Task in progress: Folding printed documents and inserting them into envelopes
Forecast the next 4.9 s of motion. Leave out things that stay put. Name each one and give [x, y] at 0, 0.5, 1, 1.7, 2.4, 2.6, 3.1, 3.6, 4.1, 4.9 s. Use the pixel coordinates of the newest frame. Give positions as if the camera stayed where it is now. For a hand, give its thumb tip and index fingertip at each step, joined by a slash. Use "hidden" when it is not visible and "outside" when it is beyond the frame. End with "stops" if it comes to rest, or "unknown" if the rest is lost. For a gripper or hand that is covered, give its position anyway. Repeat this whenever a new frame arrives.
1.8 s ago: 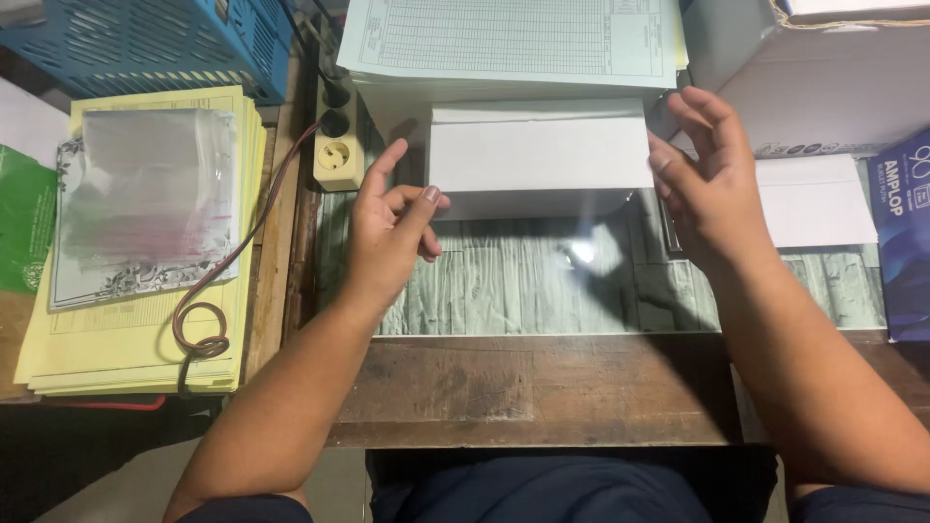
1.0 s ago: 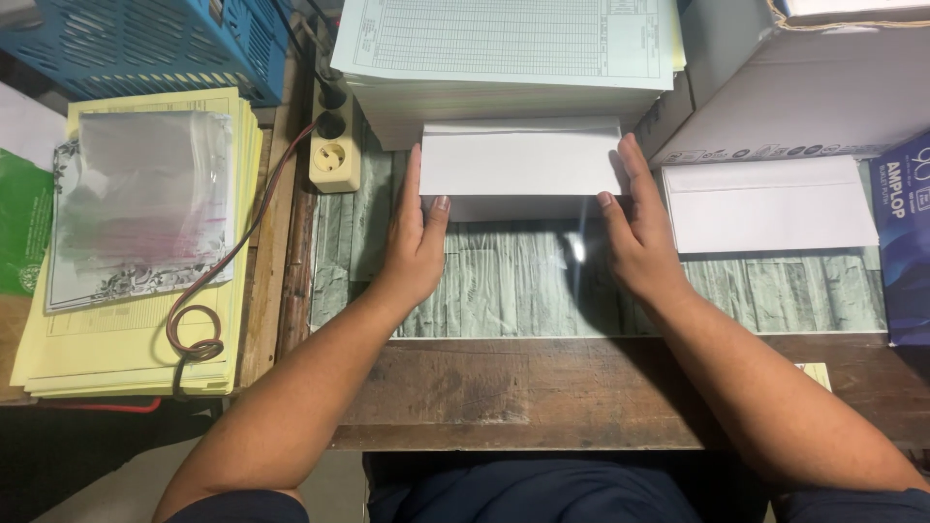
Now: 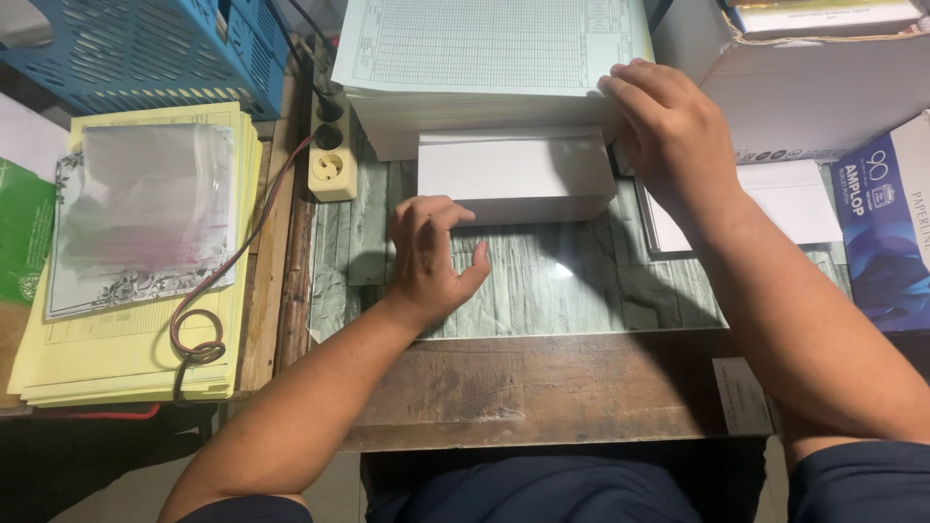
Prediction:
light blue printed form sheet: [491, 36] [479, 40] [506, 245] [531, 330] [535, 326] [533, 325] [518, 324] stops
left hand: [478, 247]/[466, 219] [483, 253]/[485, 226] [483, 296]/[512, 288] [428, 279]/[423, 234] [496, 353]/[508, 298] [497, 351]/[508, 296] [510, 348]/[517, 275] [532, 348]/[524, 267] stops
right hand: [628, 111]/[608, 83] [591, 101]/[600, 112] [669, 370]/[674, 356] [623, 274]/[641, 204] [660, 278]/[672, 208] [654, 318]/[650, 220] [555, 353]/[548, 315] [549, 348]/[543, 301] [557, 350]/[553, 287] [558, 351]/[553, 284]

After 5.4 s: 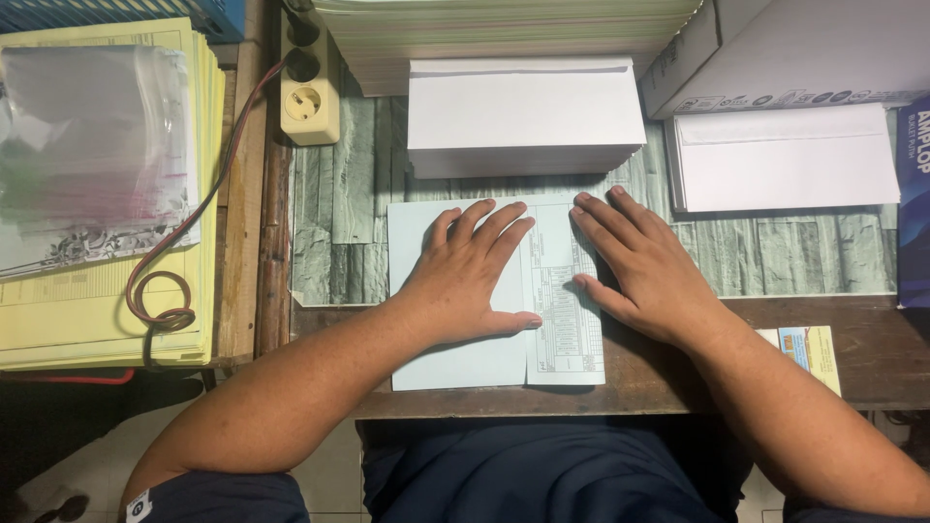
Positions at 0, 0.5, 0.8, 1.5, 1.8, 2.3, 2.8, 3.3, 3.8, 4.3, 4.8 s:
light blue printed form sheet: [516, 293] [517, 296] [516, 294] [516, 297] [515, 295] [518, 294] [515, 292] [595, 291] [559, 315] [539, 302] [534, 283]
left hand: [537, 323]/[528, 224] [534, 322]/[530, 224] [538, 324]/[527, 221] [539, 324]/[527, 220] [539, 324]/[527, 220] [532, 325]/[533, 217] [540, 315]/[529, 197] [348, 286]/[362, 164] [508, 336]/[512, 262] [522, 340]/[521, 280] [510, 295]/[518, 222]
right hand: [572, 283]/[573, 216] [631, 346]/[589, 291] [650, 442]/[602, 394] [610, 303]/[584, 240] [626, 419]/[600, 360] [599, 317]/[615, 249] [583, 306]/[630, 212] [707, 344]/[672, 329] [631, 311]/[632, 330] [586, 306]/[603, 253] [571, 317]/[562, 269]

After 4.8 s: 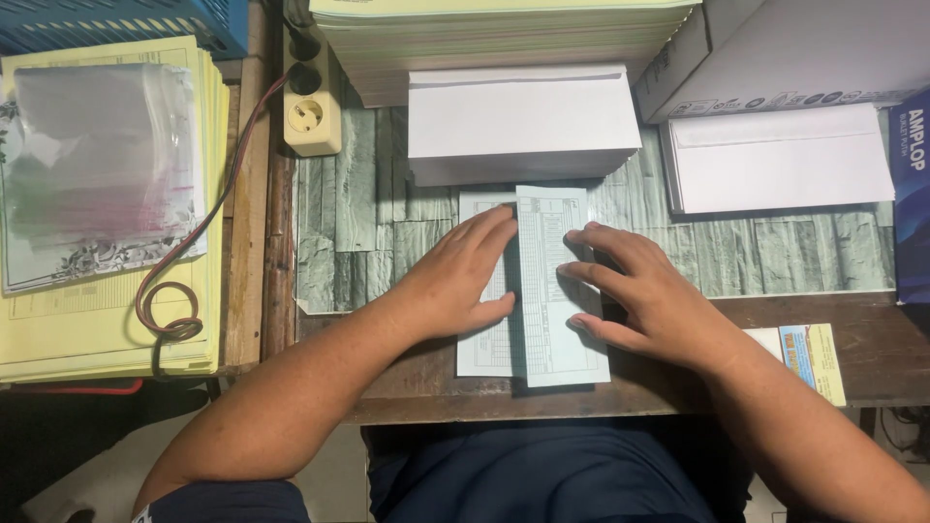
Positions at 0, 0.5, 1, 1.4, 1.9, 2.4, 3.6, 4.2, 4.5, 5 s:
left hand: [512, 298]/[518, 226] [527, 313]/[526, 226] [526, 307]/[524, 227] [528, 313]/[526, 227] [528, 314]/[525, 227] [530, 315]/[524, 225] [526, 378]/[527, 211] [455, 200]/[476, 268] [495, 246]/[476, 259] [506, 250]/[476, 248]
right hand: [572, 318]/[562, 272] [555, 318]/[550, 267] [567, 331]/[567, 243] [570, 335]/[571, 243] [569, 333]/[571, 239] [600, 306]/[573, 241] [561, 277]/[608, 170] [596, 312]/[597, 309] [601, 319]/[576, 315] [558, 309]/[549, 267]

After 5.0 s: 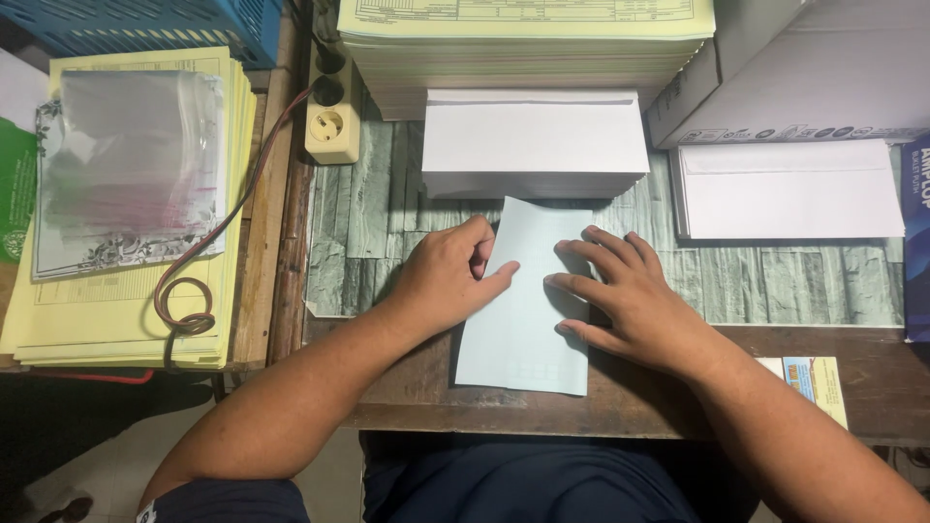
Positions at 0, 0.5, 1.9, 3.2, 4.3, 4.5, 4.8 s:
light blue printed form sheet: [527, 299] [545, 291] [547, 294] [578, 308] [554, 338] stops
left hand: [511, 267]/[482, 263] [541, 315]/[541, 280] [530, 338]/[549, 276] [475, 444]/[513, 372] [540, 324]/[541, 298] stops
right hand: [560, 327]/[553, 285] [575, 325]/[561, 288] [560, 331]/[559, 257] [549, 341]/[556, 252] [792, 257]/[781, 218] [784, 241]/[783, 225] [807, 240]/[802, 217]

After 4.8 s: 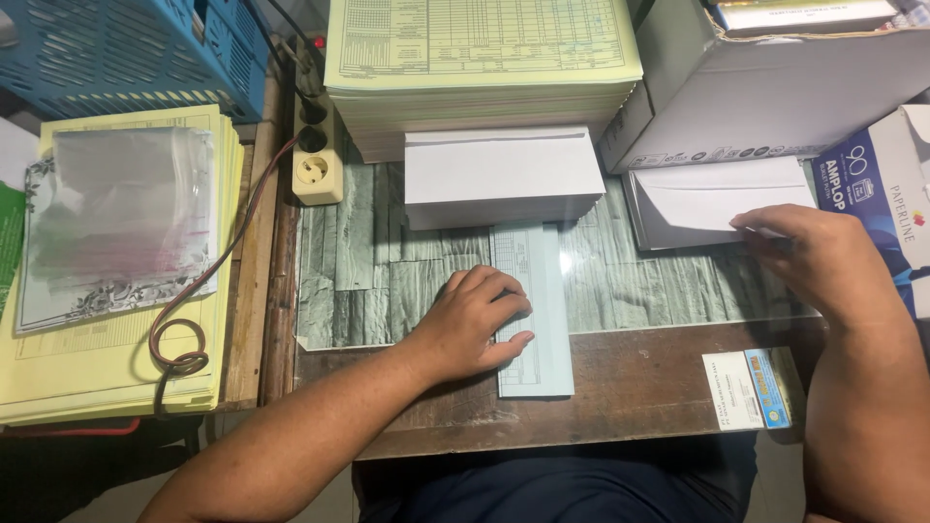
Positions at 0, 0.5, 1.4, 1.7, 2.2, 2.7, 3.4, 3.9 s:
white envelope with patterned flap strip: [724, 195] [694, 187] [526, 254] [537, 261] [529, 258] [551, 244] [541, 246] [523, 249]
left hand: [528, 339]/[525, 316] [540, 343]/[536, 312] [507, 258]/[510, 278] [543, 305]/[528, 298] [491, 262]/[483, 220] [507, 282]/[509, 240] [530, 314]/[463, 206] [546, 314]/[467, 202]
right hand: [747, 243]/[740, 223] [742, 196]/[740, 200] [550, 291]/[564, 196] [559, 283]/[569, 228] [562, 284]/[559, 267] [573, 266]/[576, 239] [532, 316]/[525, 289] [550, 318]/[538, 308]

